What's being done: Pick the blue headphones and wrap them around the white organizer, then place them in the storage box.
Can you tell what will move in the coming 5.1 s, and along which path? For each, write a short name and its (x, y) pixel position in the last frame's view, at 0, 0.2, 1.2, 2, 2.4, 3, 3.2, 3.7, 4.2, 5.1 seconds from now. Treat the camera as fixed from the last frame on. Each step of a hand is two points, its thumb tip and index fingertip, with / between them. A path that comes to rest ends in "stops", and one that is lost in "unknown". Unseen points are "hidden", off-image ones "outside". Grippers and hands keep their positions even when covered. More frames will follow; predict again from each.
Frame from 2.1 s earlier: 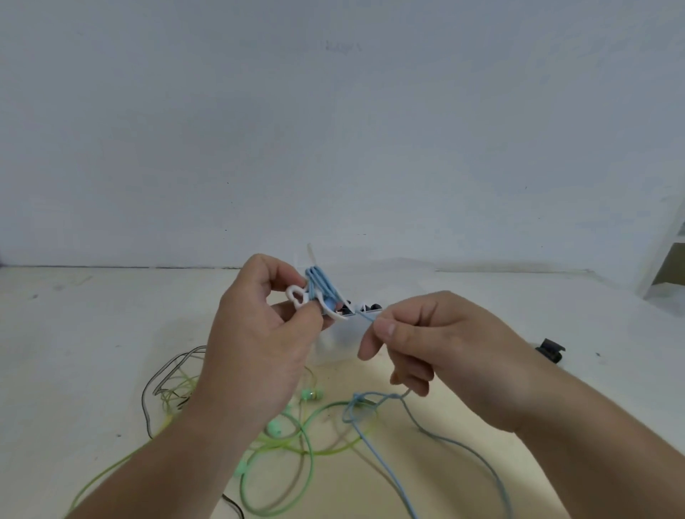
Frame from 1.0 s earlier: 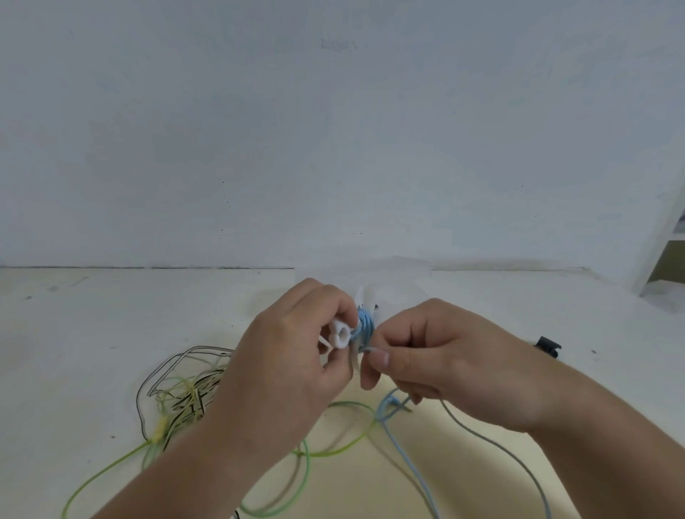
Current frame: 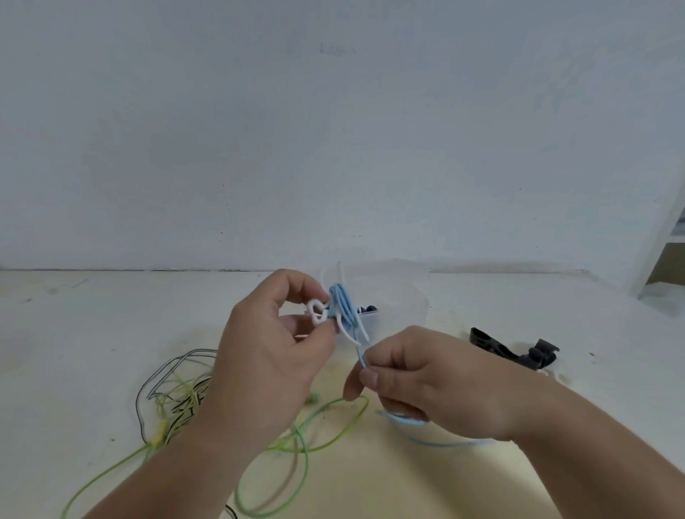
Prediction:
blue headphones: (345, 310) (347, 322) (382, 345) (362, 351) (385, 357) (351, 319) (344, 327) (381, 359) (361, 315) (348, 320)
white cable organizer: (336, 310) (340, 322) (372, 347) (350, 348) (374, 356) (344, 321) (335, 329) (371, 359) (351, 315) (341, 321)
left hand: (338, 319)/(330, 302) (329, 333)/(336, 319) (364, 355)/(371, 334) (342, 360)/(361, 350) (363, 364)/(377, 347) (337, 334)/(341, 316) (329, 340)/(338, 321) (357, 364)/(377, 348) (359, 332)/(348, 302) (338, 327)/(335, 314)
right hand: (357, 367)/(352, 399) (352, 376)/(353, 409) (401, 296)/(408, 328) (374, 336)/(373, 369) (401, 288)/(405, 315) (362, 360)/(360, 393) (355, 356)/(360, 393) (391, 305)/(394, 319) (367, 334)/(370, 376) (361, 351)/(368, 397)

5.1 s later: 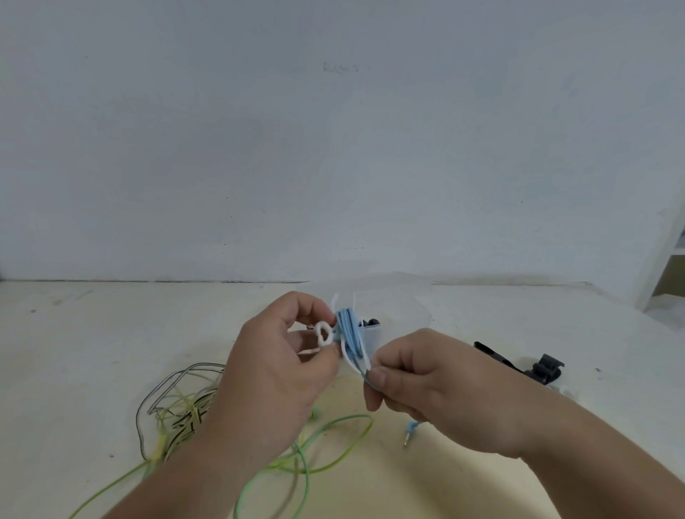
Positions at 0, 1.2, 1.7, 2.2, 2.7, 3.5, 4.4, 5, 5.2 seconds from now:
blue headphones: (350, 335) (382, 383) (349, 326) (344, 340) (362, 355) (338, 360) (346, 358) (367, 353) (369, 354)
white cable organizer: (342, 336) (373, 381) (340, 329) (333, 341) (346, 358) (351, 351) (353, 349) (367, 344) (367, 346)
left hand: (340, 342)/(337, 330) (358, 387)/(376, 374) (338, 341)/(335, 322) (334, 351)/(333, 333) (345, 369)/(359, 352) (366, 360)/(369, 344) (379, 366)/(367, 345) (360, 334)/(372, 332) (365, 339)/(372, 336)
right hand: (363, 367)/(370, 414) (390, 329)/(389, 355) (362, 379)/(350, 405) (351, 356)/(362, 403) (368, 325)/(374, 388) (358, 337)/(373, 383) (358, 342)/(381, 370) (376, 326)/(389, 353) (368, 330)/(388, 350)

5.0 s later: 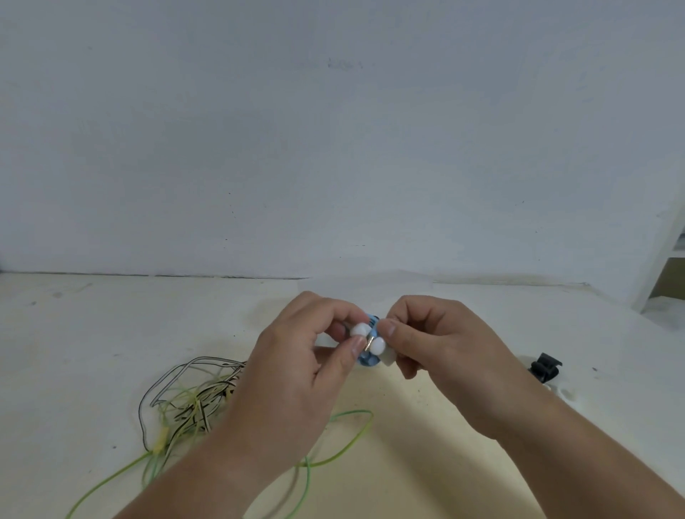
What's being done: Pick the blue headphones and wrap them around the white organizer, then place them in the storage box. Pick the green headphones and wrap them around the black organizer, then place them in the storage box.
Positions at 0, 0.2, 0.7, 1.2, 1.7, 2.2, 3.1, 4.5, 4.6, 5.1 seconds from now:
blue headphones: (369, 349) (371, 351) (365, 350) (365, 346) (361, 361) (399, 348) (367, 291) (367, 318) stops
white cable organizer: (369, 340) (370, 342) (363, 342) (366, 348) (364, 352) (403, 337) (360, 290) hidden hidden hidden
green headphones: (310, 462) (310, 462) (310, 462) (310, 462) (310, 462) (310, 462) (310, 462) (293, 449) (303, 422) (343, 386)
tangle of black-white and yellow headphones: (190, 407) (190, 407) (190, 407) (190, 407) (190, 407) (190, 407) (190, 407) (220, 445) (202, 472) (226, 444)
left hand: (363, 330)/(375, 328) (368, 335)/(375, 333) (360, 346)/(369, 333) (366, 348)/(373, 336) (364, 356)/(360, 332) (344, 335)/(340, 313) (328, 351)/(330, 329) (315, 333)/(309, 334) (349, 399)/(339, 370) (295, 359)/(272, 372)
right hand: (379, 323)/(391, 349) (371, 327)/(390, 347) (370, 324)/(355, 349) (375, 334)/(356, 347) (380, 355)/(357, 370) (397, 333)/(386, 341) (357, 285)/(369, 291) (330, 441)/(336, 437) (329, 389)/(342, 415) (482, 263)/(470, 289)

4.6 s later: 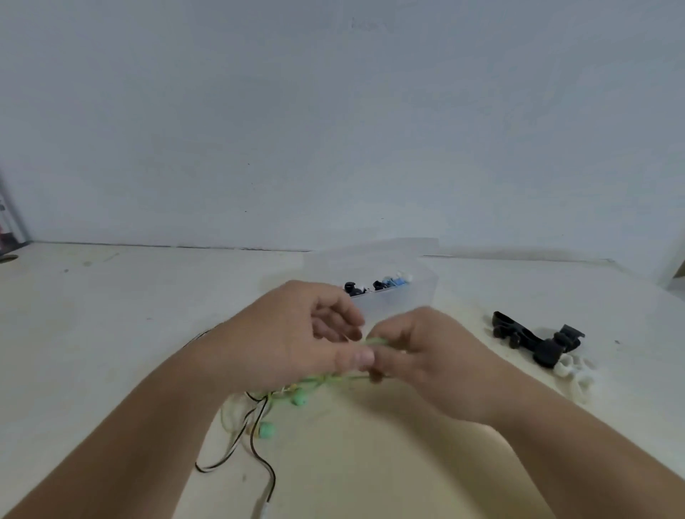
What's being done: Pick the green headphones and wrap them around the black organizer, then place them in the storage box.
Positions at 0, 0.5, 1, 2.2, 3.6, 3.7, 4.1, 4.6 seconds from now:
green headphones: (337, 377) (373, 346) (362, 419) (360, 389) (404, 359) (412, 358) (451, 328) (447, 327)
tangle of black-white and yellow headphones: (248, 415) (261, 396) (285, 399) (239, 357) (331, 358) (324, 368) (306, 340) (303, 360)
left hand: (379, 358)/(367, 333) (321, 323)/(300, 335) (330, 287)/(318, 289) (340, 360)/(360, 358) (370, 356)/(359, 332) (371, 340)/(357, 322) (262, 313)/(286, 313) (286, 346)/(303, 308)
right hand: (357, 351)/(369, 375) (513, 231)/(499, 256) (420, 291)/(396, 292) (351, 352)/(349, 342) (368, 332)/(375, 349) (386, 310)/(388, 335) (477, 270)/(469, 293) (462, 253)/(469, 274)

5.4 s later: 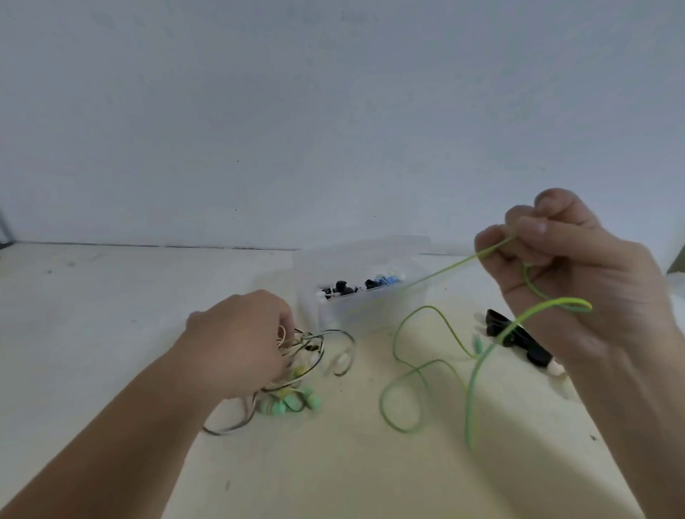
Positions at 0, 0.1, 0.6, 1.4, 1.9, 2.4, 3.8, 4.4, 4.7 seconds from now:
green headphones: (455, 342) (454, 343) (443, 341) (402, 367) (414, 357) (413, 365) (389, 352) (426, 371) (428, 372)
tangle of black-white and yellow headphones: (289, 364) (290, 362) (287, 391) (296, 399) (298, 326) (322, 376) (287, 326) (273, 356) (272, 367)
left hand: (282, 355)/(289, 343) (272, 352)/(277, 330) (341, 340)/(325, 364) (368, 343)/(357, 333) (289, 243)/(283, 282) (293, 301)/(311, 292) (272, 205)/(280, 249) (300, 287)/(278, 304) (277, 323)/(278, 303)
right hand: (515, 230)/(548, 214) (513, 233)/(540, 218) (505, 258)/(523, 223) (377, 304)/(382, 335) (470, 256)/(462, 266) (425, 254)/(391, 283) (397, 322)/(445, 329) (483, 241)/(478, 242) (443, 268)/(425, 275)

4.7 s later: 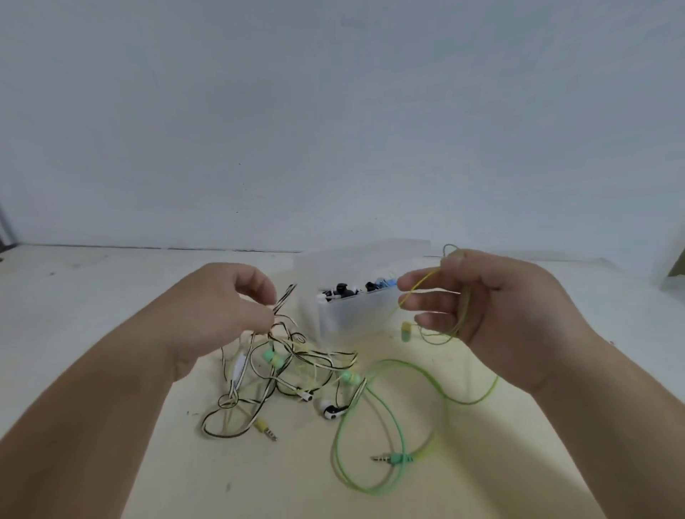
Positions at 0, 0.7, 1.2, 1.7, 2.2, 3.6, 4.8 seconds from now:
green headphones: (428, 375) (428, 369) (423, 382) (431, 387) (450, 391) (467, 405) (417, 412)
tangle of black-white and yellow headphones: (273, 369) (304, 385) (251, 402) (228, 365) stops
black cable organizer: hidden hidden hidden hidden (514, 334) (467, 331) (368, 331)
left hand: (278, 325)/(279, 305) (340, 302)/(346, 330) (290, 274)/(268, 317) (412, 365)/(423, 294) (377, 327)/(390, 317) (417, 348)/(414, 390) (368, 331)/(376, 317)
right hand: (443, 271)/(425, 278) (493, 234)/(497, 243) (443, 274)/(435, 294) (390, 340)/(422, 373) (508, 271)/(518, 293) (484, 347)/(465, 334) (428, 341)/(415, 343)

